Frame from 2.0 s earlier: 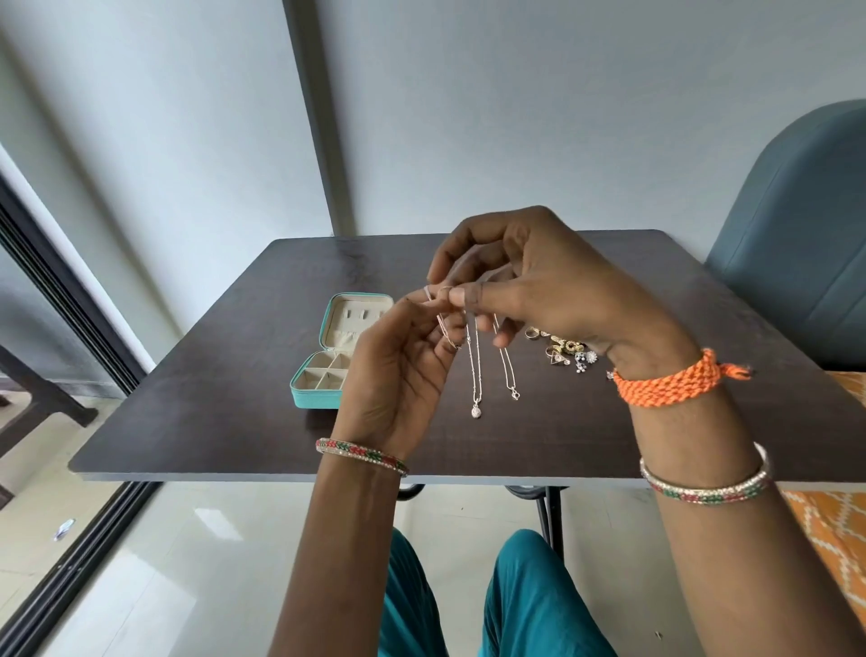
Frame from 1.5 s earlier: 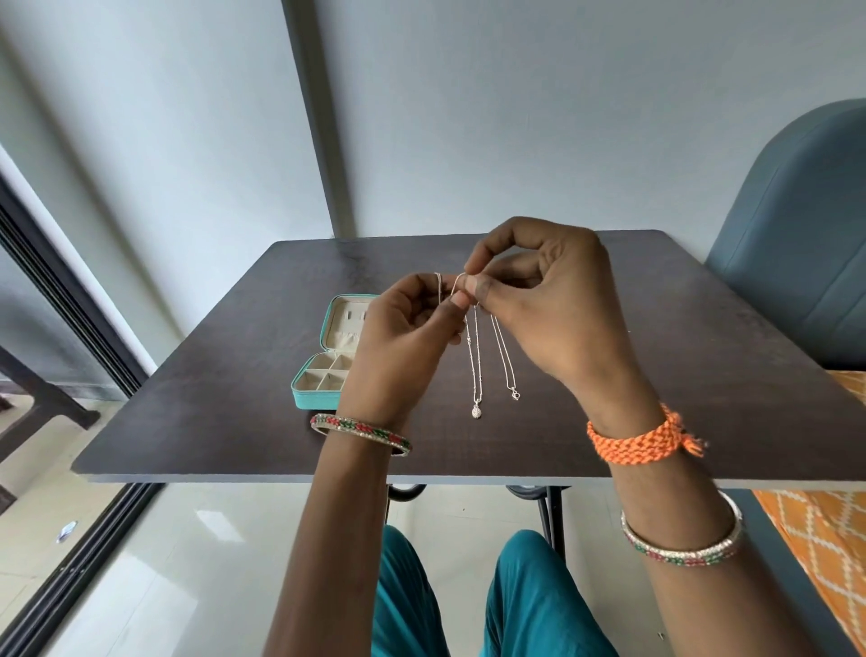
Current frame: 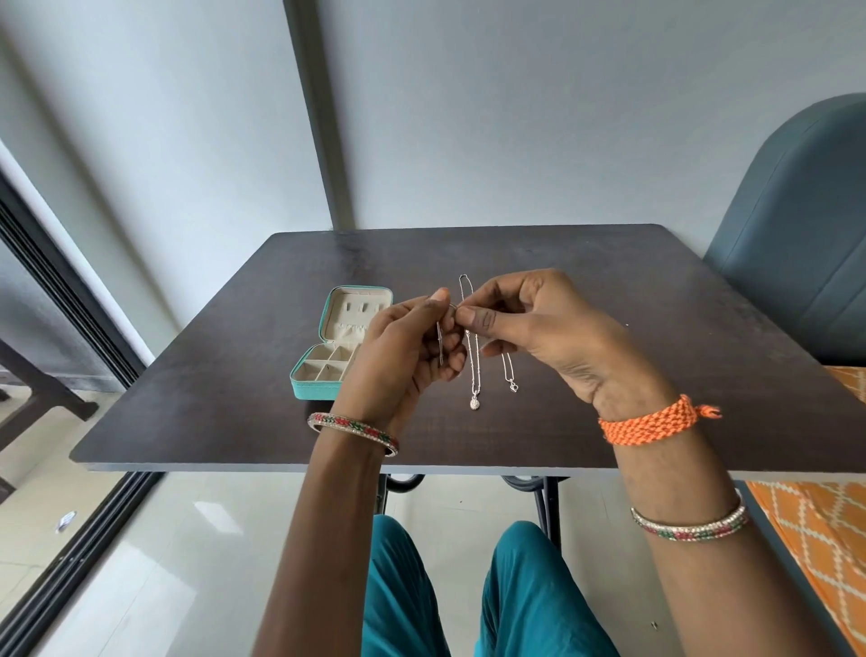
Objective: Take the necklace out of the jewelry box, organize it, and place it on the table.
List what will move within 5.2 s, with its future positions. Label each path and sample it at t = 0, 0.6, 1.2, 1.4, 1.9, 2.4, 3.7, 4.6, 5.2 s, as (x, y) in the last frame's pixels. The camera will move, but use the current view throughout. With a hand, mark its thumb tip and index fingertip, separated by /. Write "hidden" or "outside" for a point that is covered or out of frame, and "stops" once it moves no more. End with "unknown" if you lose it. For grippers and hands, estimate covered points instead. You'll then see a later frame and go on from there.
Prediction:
teal jewelry box: (337, 347) (337, 347) (344, 343) (349, 345) (371, 355) (370, 356) (376, 356) (375, 363) (374, 367)
thin silver chain necklace: (441, 336) (440, 304) (391, 290) (367, 309) (363, 330) stops
left hand: (449, 288)/(453, 325) (354, 314)/(354, 311) (338, 296)/(336, 323) (336, 296)/(345, 318) (343, 304)/(363, 313) (344, 307)/(364, 310) (346, 308)/(364, 314) (346, 308)/(360, 321) (342, 314)/(355, 325)
right hand: (453, 316)/(454, 318) (431, 277)/(431, 282) (379, 276)/(382, 277) (367, 289)/(365, 282) (356, 310)/(354, 307) (356, 295)/(356, 301) (373, 303)/(368, 294) (403, 344)/(362, 337) (395, 362)/(361, 359)

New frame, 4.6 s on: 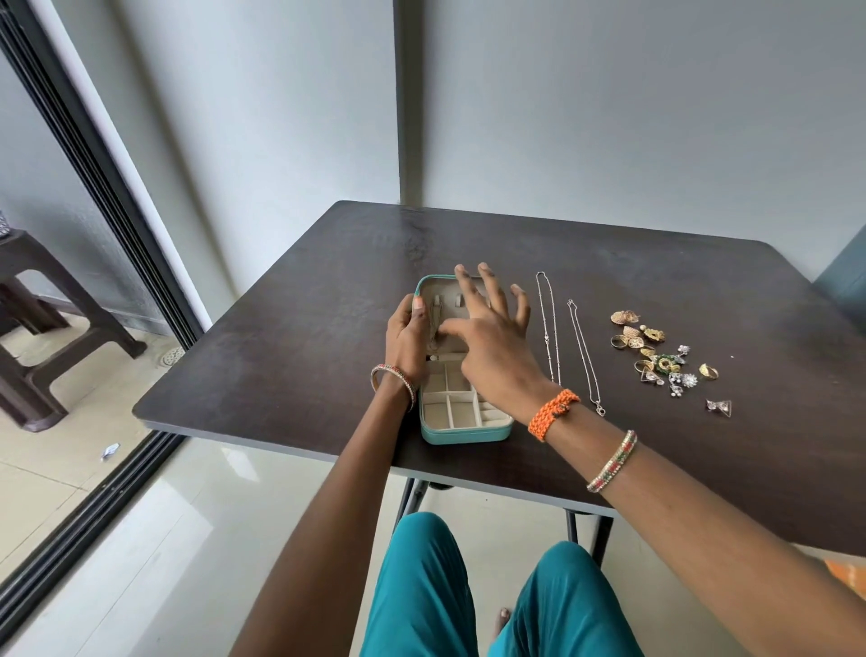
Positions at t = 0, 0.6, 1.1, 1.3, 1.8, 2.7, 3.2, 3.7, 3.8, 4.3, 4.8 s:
teal jewelry box: (455, 363) (452, 369) (473, 365) (474, 363) (485, 356) (561, 397) stops
silver necklace with small pendant: (585, 355) (585, 355) (585, 355) (585, 355) (585, 355) (588, 359) (615, 373) (648, 310) (637, 330) (669, 406) (631, 361)
left hand: (423, 296)/(436, 311) (417, 301)/(431, 315) (421, 296)/(432, 311) (424, 296)/(424, 298) (434, 309)/(419, 271) (546, 334)/(588, 324) (608, 298)/(624, 316) (531, 265)/(538, 287) (529, 256)/(547, 271) (615, 312)/(637, 338) (545, 272)/(573, 291)
right hand: (484, 345)/(439, 331) (471, 363)/(433, 353) (544, 336)/(512, 309) (609, 332)/(587, 323) (576, 348)/(585, 360) (602, 346)/(598, 358) (614, 287)/(618, 300) (730, 267)/(772, 266) (693, 286)/(736, 280) (628, 306)/(640, 307) (634, 318)/(651, 381)

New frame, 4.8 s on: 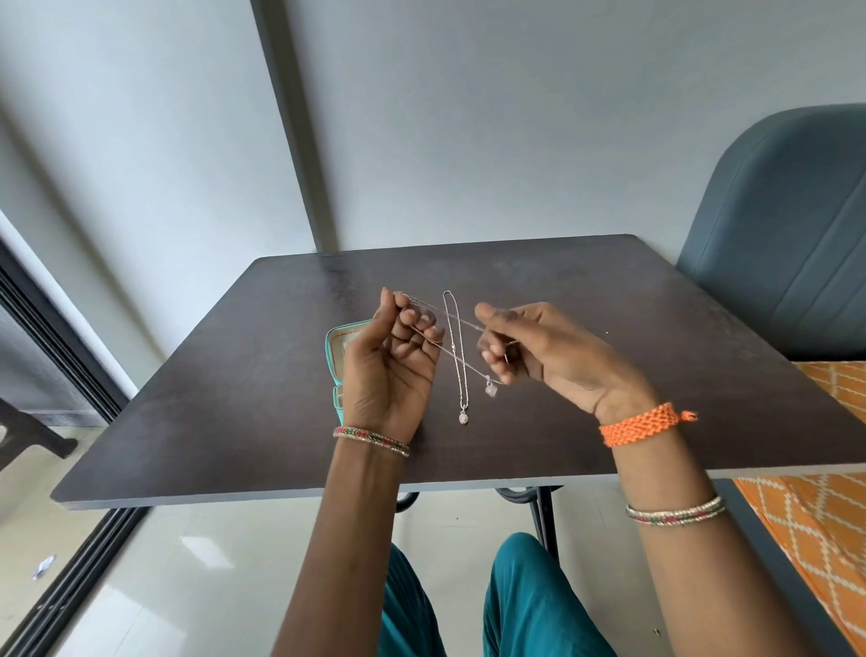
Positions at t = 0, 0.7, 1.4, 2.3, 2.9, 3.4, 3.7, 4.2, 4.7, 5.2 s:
teal jewelry box: (337, 366) (337, 366) (337, 366) (337, 366) (337, 366) (337, 366) (337, 366) (337, 366) (360, 367) (353, 362)
silver necklace with small pendant: (457, 345) (447, 309) (472, 317) (475, 361) (465, 335) (419, 323) (383, 330) (369, 338) (364, 333) (364, 349)
left hand: (396, 290)/(409, 301) (426, 284)/(442, 264) (468, 304)/(488, 297) (464, 307)/(515, 359) (433, 271)/(467, 294) (369, 324)/(409, 322) (329, 315)/(365, 314) (347, 334)/(387, 342) (333, 330)/(331, 352) (336, 322)/(345, 327)
right hand: (469, 313)/(489, 359) (471, 319)/(462, 333) (486, 298)/(485, 296) (463, 333)/(465, 329) (447, 305)/(451, 311) (416, 303)/(420, 310) (371, 311)/(376, 312) (362, 313)/(370, 313) (358, 320)/(361, 317) (360, 328)/(361, 324)

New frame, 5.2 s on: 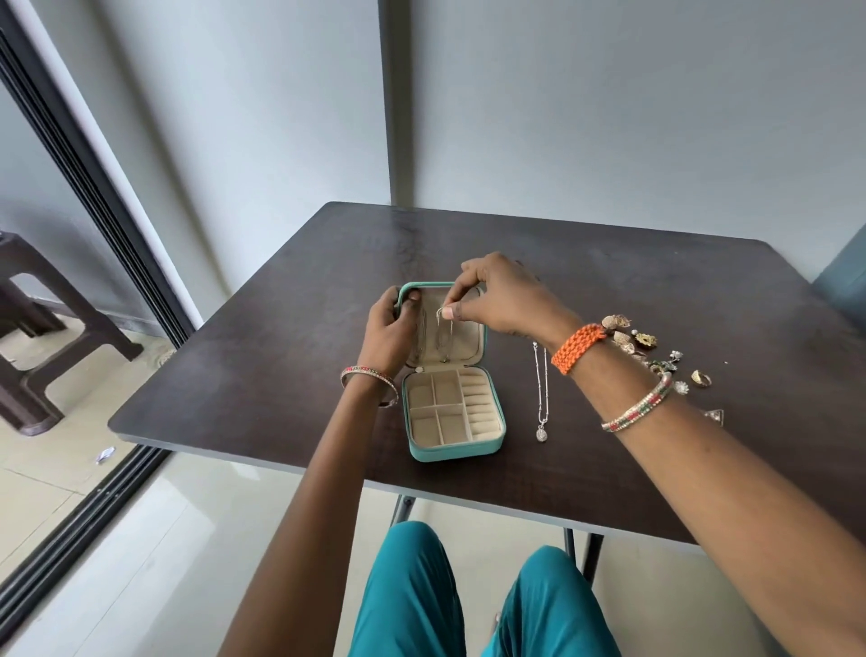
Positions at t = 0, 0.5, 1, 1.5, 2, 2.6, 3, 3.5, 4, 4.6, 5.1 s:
teal jewelry box: (451, 370) (453, 373) (455, 376) (461, 375) (461, 376) (462, 376) (461, 376) (459, 373) (477, 381) stops
long silver necklace with oval pendant: (541, 379) (541, 379) (541, 379) (541, 379) (541, 379) (541, 379) (541, 379) (541, 379) (541, 379) (541, 379) (573, 309)
left hand: (412, 294)/(422, 303) (415, 298)/(428, 302) (432, 301)/(433, 298) (436, 306)/(434, 302) (438, 307)/(436, 300) (435, 308)/(435, 301) (434, 310)/(436, 310) (429, 308)/(397, 284) (486, 313)/(496, 288) (507, 284)/(520, 277) (514, 239)/(533, 234)
right hand: (443, 311)/(443, 304) (442, 309)/(442, 301) (450, 300)/(448, 299) (464, 304)/(469, 306) (453, 295)/(473, 290) (461, 297)/(468, 274) (477, 295)/(479, 268) (553, 324)/(558, 342) (557, 339)/(559, 342) (544, 288)/(549, 300) (548, 272)/(546, 285)

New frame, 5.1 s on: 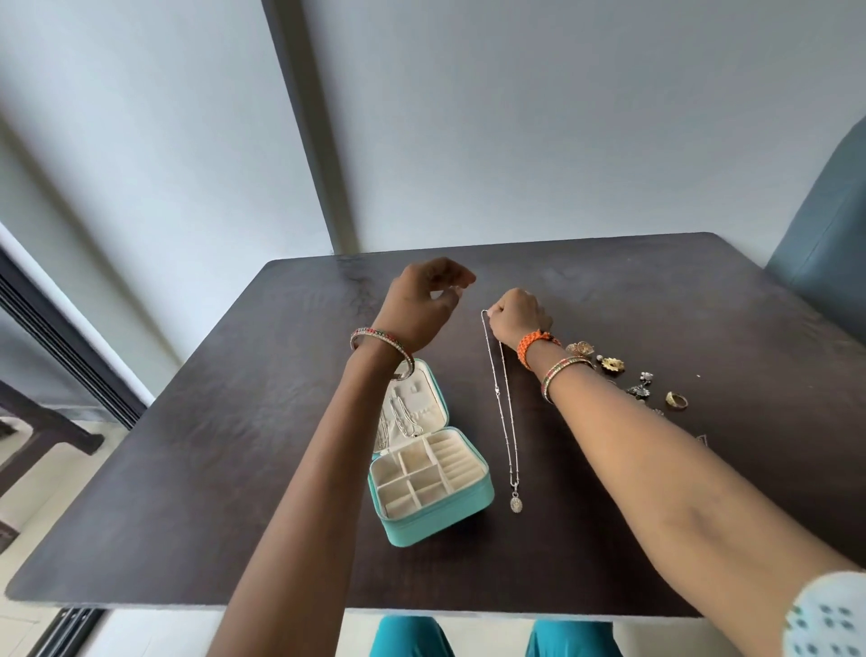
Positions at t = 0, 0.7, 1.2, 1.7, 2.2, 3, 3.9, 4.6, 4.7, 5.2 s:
left hand: (451, 289)/(471, 280) (566, 134)/(572, 159) (541, 335)/(566, 380) (578, 476)/(644, 521) (401, 463)/(391, 503) (527, 388)/(539, 407) (396, 313)/(401, 323) (442, 354)/(450, 356) (438, 357)/(449, 367) (426, 374)/(470, 401)
right hand: (502, 306)/(501, 320) (586, 29)/(566, 52) (815, 159)/(784, 189) (580, 542)/(587, 569) (584, 454)/(582, 483) (526, 414)/(544, 443) (535, 413)/(543, 411) (581, 371)/(575, 374) (597, 362)/(589, 366) (698, 352)/(725, 358)

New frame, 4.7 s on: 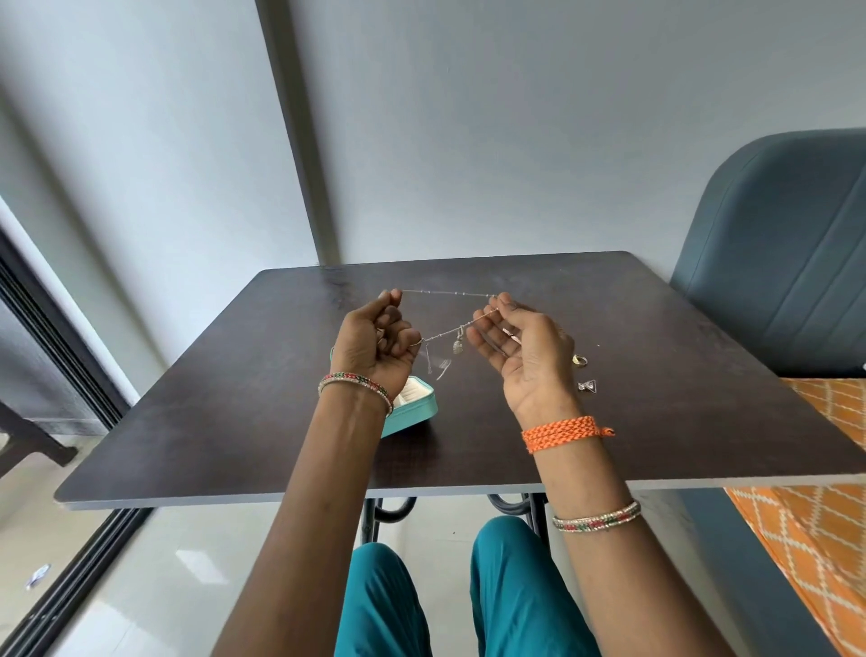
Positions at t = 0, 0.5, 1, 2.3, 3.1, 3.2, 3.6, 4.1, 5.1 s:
long silver necklace with oval pendant: (445, 325) (471, 328) (456, 340) (456, 338) (467, 352) (465, 356) (443, 358) (453, 330) (438, 351)
left hand: (395, 297)/(400, 296) (386, 299)/(411, 309) (441, 297)/(459, 298) (459, 300)/(451, 323) (446, 327)/(446, 344) (439, 330)/(427, 345) (416, 296)/(430, 289) (440, 298)/(471, 314) (434, 308)/(452, 317)
right hand: (494, 298)/(489, 300) (560, 296)/(566, 292) (441, 311)/(441, 317) (480, 311)/(485, 309) (509, 319)/(521, 327) (519, 317)/(539, 326) (457, 342)/(444, 339) (455, 292)/(452, 285) (459, 325)/(436, 329)

